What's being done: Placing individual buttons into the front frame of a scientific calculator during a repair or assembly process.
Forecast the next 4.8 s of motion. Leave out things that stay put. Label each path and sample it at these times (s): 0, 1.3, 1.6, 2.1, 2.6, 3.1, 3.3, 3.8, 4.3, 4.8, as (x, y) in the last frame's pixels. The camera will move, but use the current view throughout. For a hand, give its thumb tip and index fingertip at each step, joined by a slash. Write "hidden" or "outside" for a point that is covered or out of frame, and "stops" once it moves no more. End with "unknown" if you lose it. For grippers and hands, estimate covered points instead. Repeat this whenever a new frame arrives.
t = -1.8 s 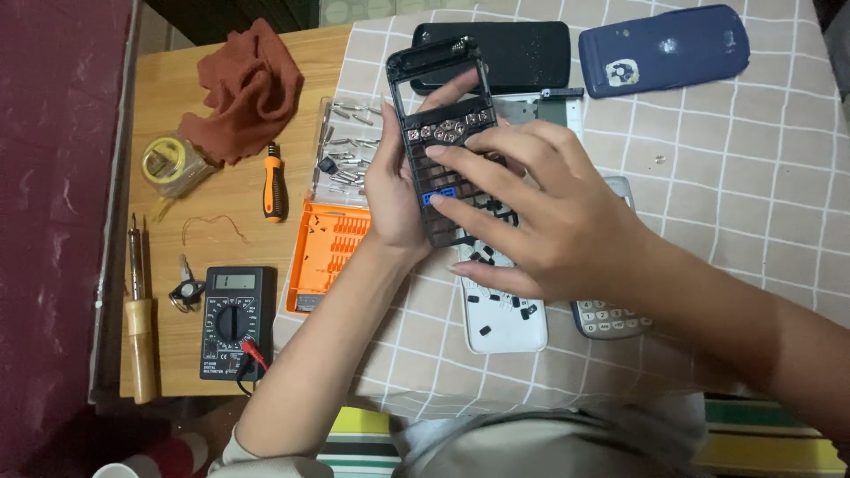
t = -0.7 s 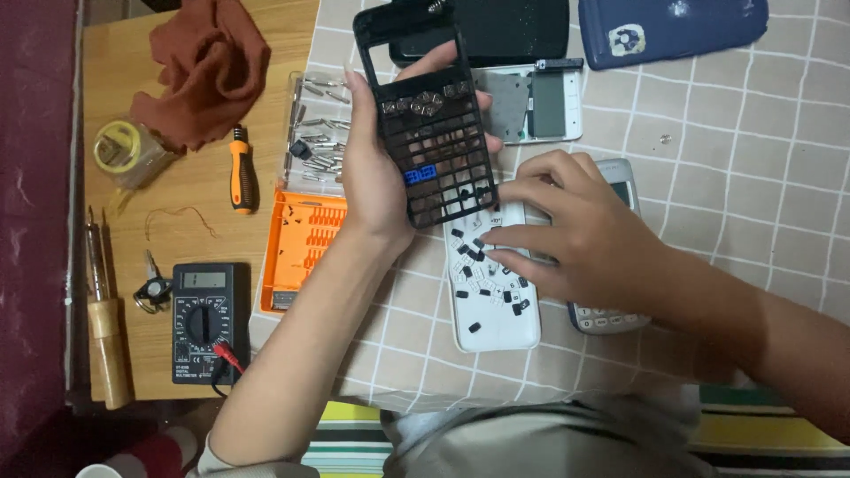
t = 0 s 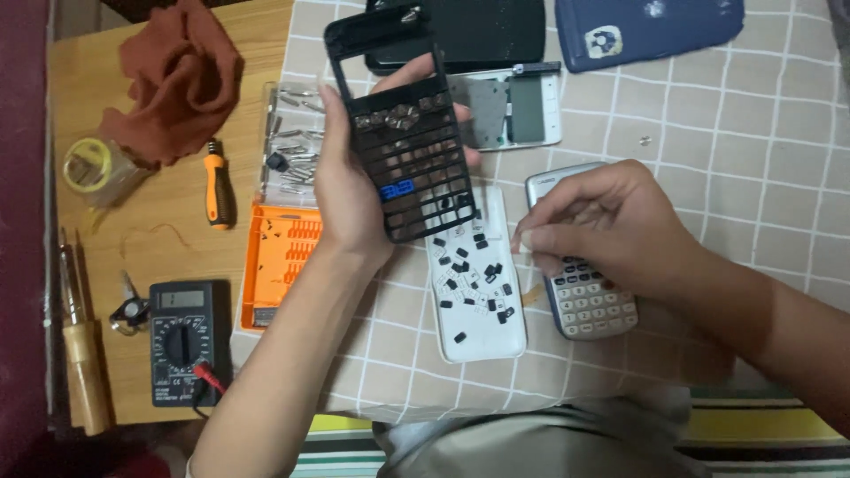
black calculator front frame: (401, 122) (402, 128) (406, 129) (408, 126) (408, 128) (406, 132) (404, 130) (414, 139) (396, 135) (400, 137)
white calculator button: (523, 247) (548, 178) (572, 141) (583, 112) (576, 131) (563, 161) (554, 162) (532, 189) (454, 206) (379, 223)
left hand: (323, 86)/(434, 60) (331, 88)/(437, 66) (336, 90)/(443, 67) (349, 91)/(439, 66) (342, 94)/(439, 71) (335, 93)/(441, 68) (329, 94)/(433, 63) (335, 99)/(438, 72) (317, 95)/(416, 65) (315, 92)/(418, 63)
right hand: (522, 242)/(520, 235) (561, 176)/(557, 167) (578, 145)/(583, 127) (591, 120)/(595, 119) (579, 141)/(587, 142) (563, 166)/(569, 156) (555, 166)/(558, 150) (524, 193)/(537, 190) (375, 227)/(388, 228) (388, 254)/(391, 225)

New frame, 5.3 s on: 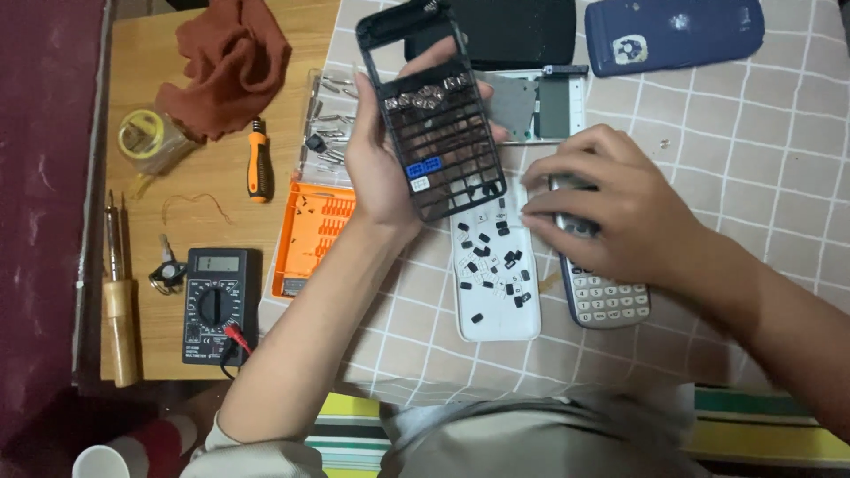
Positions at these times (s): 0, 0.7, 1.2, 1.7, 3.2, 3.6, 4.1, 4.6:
black calculator front frame: (430, 110) (433, 112) (437, 114) (438, 115) (445, 118) (447, 115) stops
white number button: hidden (527, 218) (541, 215) (541, 216) (589, 224) (601, 223) (616, 227) (603, 231)
left hand: (360, 72)/(456, 43) (362, 72)/(461, 47) (368, 71)/(467, 47) (369, 75)/(469, 49) (382, 74)/(479, 51) (384, 73)/(482, 52) stops
right hand: (516, 224)/(524, 214) (534, 226)/(538, 207) (552, 215)/(528, 205) (547, 216)/(526, 216) (602, 220)/(594, 225) (614, 214)/(584, 222) (609, 207)/(593, 227) (609, 218)/(598, 219)

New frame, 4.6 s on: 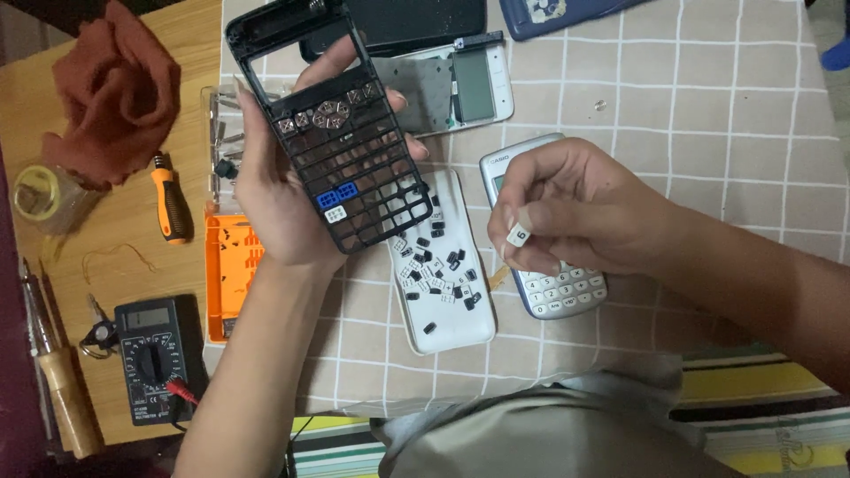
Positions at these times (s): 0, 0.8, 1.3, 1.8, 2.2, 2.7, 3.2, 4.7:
white number button: (518, 235) (550, 258) (563, 263) (551, 262) (537, 235) (521, 217) (488, 209) hidden
left hand: (240, 92)/(359, 43) (247, 87)/(360, 42) (246, 87)/(366, 45) (250, 91)/(366, 47) (252, 90)/(366, 49) (251, 91)/(369, 49) (253, 93)/(371, 47) (249, 99)/(374, 59)
right hand: (521, 220)/(512, 222) (571, 259)/(548, 244) (584, 260)/(555, 252) (553, 254)/(539, 254) (537, 220)/(521, 232) (528, 209)/(508, 207) (487, 207)/(475, 208) (414, 264)/(436, 240)

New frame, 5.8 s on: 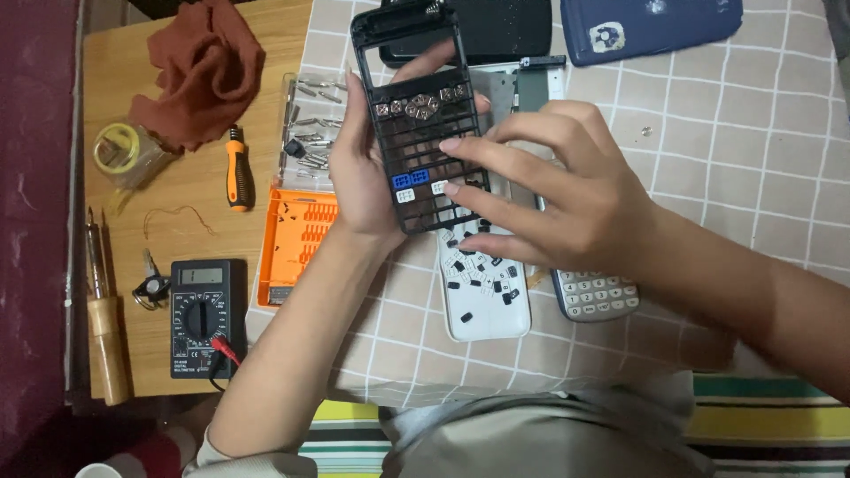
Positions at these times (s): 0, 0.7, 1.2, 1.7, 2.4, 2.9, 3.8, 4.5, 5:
white multiplication button: hidden hidden hidden hidden (527, 254) (544, 244) (579, 167) (527, 192) (449, 203)
left hand: (345, 71)/(451, 47) (338, 79)/(440, 50) (343, 78)/(440, 54) (346, 77)/(441, 49) (350, 78)/(448, 50) (356, 77)/(452, 47) (370, 80)/(455, 55) (359, 79)/(456, 54) (353, 73)/(454, 53)
right hand: (457, 246)/(454, 187) (492, 227)/(506, 206) (476, 278)/(469, 267) (474, 270)/(471, 255) (536, 244)/(545, 255) (554, 231)/(528, 241) (583, 152)/(568, 169) (524, 201)/(528, 183) (439, 205)/(458, 187)

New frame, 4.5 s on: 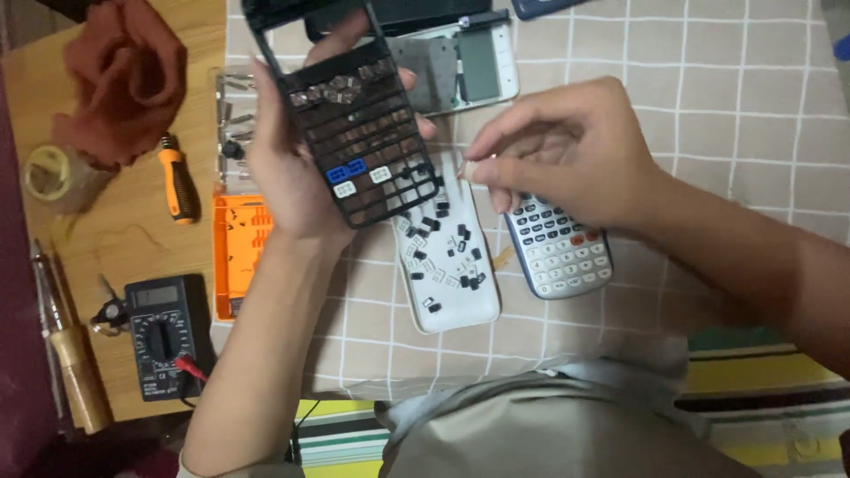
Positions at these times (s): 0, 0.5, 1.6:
white multiplication button: (470, 170) (373, 196) (349, 176)
left hand: (255, 66)/(369, 22) (251, 59)/(367, 21) (249, 57)/(354, 11)
right hand: (468, 180)/(471, 160) (364, 199)/(379, 177) (361, 237)/(347, 177)

